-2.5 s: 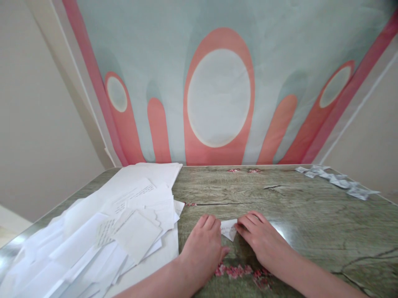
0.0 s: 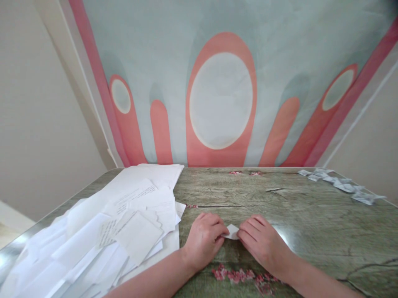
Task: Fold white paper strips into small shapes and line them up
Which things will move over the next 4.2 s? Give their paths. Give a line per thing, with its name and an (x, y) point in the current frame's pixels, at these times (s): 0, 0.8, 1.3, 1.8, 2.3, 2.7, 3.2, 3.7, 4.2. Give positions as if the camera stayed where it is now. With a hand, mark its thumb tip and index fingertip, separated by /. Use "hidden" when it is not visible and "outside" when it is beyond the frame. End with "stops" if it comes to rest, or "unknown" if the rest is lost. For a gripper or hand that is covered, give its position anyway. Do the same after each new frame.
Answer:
left hand: (222, 235)/(229, 237) (228, 237)/(228, 239) (226, 232)/(223, 232) (226, 232)/(223, 231) (226, 230)/(223, 232) (226, 230)/(223, 225) (225, 231)/(223, 224) (226, 232)/(227, 226) (228, 248)/(231, 238)
right hand: (242, 236)/(240, 242) (243, 238)/(242, 245) (242, 232)/(246, 238) (243, 233)/(246, 237) (243, 232)/(245, 235) (244, 233)/(236, 231) (240, 239)/(235, 241) (250, 242)/(248, 247) (250, 241)/(250, 248)

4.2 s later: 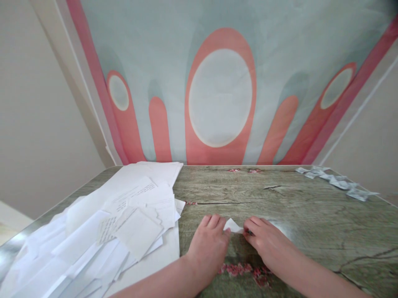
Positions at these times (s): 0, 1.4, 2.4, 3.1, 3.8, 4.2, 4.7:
left hand: (226, 243)/(229, 234) (225, 234)/(227, 225) (226, 234)/(231, 232) (223, 225)/(224, 226) (225, 229)/(227, 231) stops
right hand: (247, 236)/(247, 243) (243, 232)/(241, 231) (242, 234)/(241, 238) (245, 229)/(234, 223) (244, 230)/(238, 227) (244, 230)/(239, 232) (244, 231)/(240, 230)

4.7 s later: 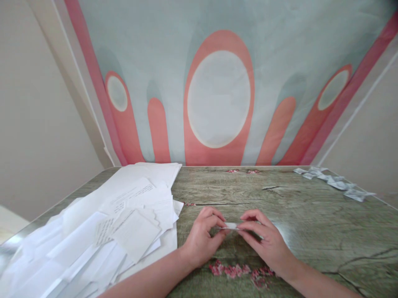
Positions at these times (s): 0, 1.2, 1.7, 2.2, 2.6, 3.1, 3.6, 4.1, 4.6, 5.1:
small folded white paper: (231, 226) (233, 216) (233, 217) (233, 216) (232, 218) (232, 219) (233, 220) (232, 221) (232, 223) (231, 226)
left hand: (225, 231)/(228, 233) (220, 221)/(223, 220) (220, 220)/(224, 216) (220, 218)/(226, 215) (221, 219)/(226, 217) (222, 223)/(226, 225) (224, 223)/(227, 225) (223, 223)/(225, 225) (224, 229)/(225, 215) (226, 231)/(228, 219)
right hand: (243, 232)/(238, 232) (243, 221)/(242, 225) (243, 223)/(242, 228) (242, 224)/(242, 228) (242, 224)/(241, 229) (243, 223)/(241, 228) (244, 223)/(242, 227) (243, 223)/(240, 227) (243, 224)/(242, 214) (241, 228)/(240, 218)

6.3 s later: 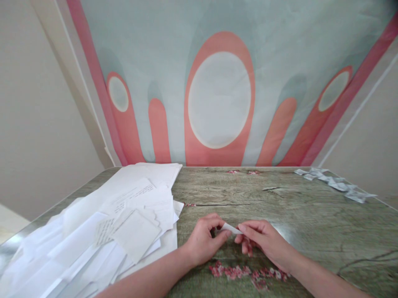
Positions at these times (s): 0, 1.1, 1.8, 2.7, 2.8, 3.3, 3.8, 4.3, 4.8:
small folded white paper: (229, 228) (228, 227) (231, 217) (233, 218) (233, 217) (232, 220) (233, 225) (232, 217) (233, 215)
left hand: (229, 232)/(230, 237) (229, 230)/(228, 235) (218, 210)/(225, 222) (225, 220)/(229, 228) (226, 222)/(230, 229) (226, 223)/(227, 233) (228, 227)/(224, 238) (226, 221)/(222, 233) (226, 220)/(223, 232)
right hand: (240, 226)/(236, 240) (242, 228)/(245, 243) (243, 223)/(244, 233) (244, 225)/(243, 234) (243, 225)/(243, 234) (242, 227)/(243, 238) (241, 229)/(248, 242) (243, 221)/(248, 234) (244, 218)/(244, 229)

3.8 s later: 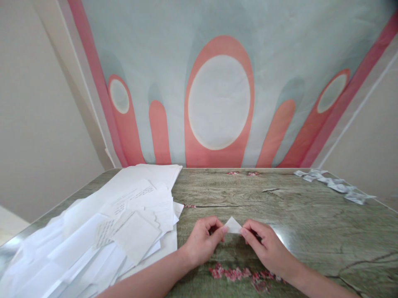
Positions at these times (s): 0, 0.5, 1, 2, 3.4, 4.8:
small folded white paper: (233, 226) (232, 218) (232, 216) (229, 234) stops
left hand: (228, 228)/(224, 239) (226, 223)/(222, 235) (225, 222)/(223, 233) (231, 244)/(235, 225) (228, 237)/(233, 221) (238, 255)/(233, 229)
right hand: (241, 230)/(248, 244) (243, 222)/(248, 235) (243, 220)/(244, 231) (239, 233)/(245, 245) (240, 234)/(231, 228) (241, 240)/(232, 237)

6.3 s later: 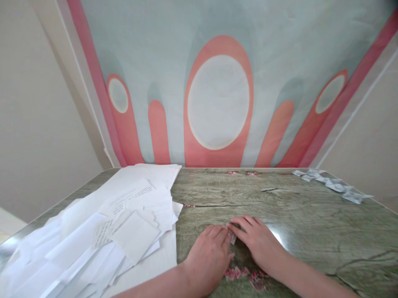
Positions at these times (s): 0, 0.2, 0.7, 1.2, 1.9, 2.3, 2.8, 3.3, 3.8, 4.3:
left hand: (235, 255)/(233, 236) (234, 255)/(233, 236) (232, 252)/(233, 237) (227, 241)/(229, 241) (225, 238)/(226, 239) (222, 233)/(223, 235) stops
right hand: (241, 234)/(229, 228) (240, 234)/(229, 228) (244, 240)/(232, 233) (243, 238)/(232, 236) (238, 236)/(232, 238) (236, 229)/(236, 236) (238, 230)/(238, 236) stops

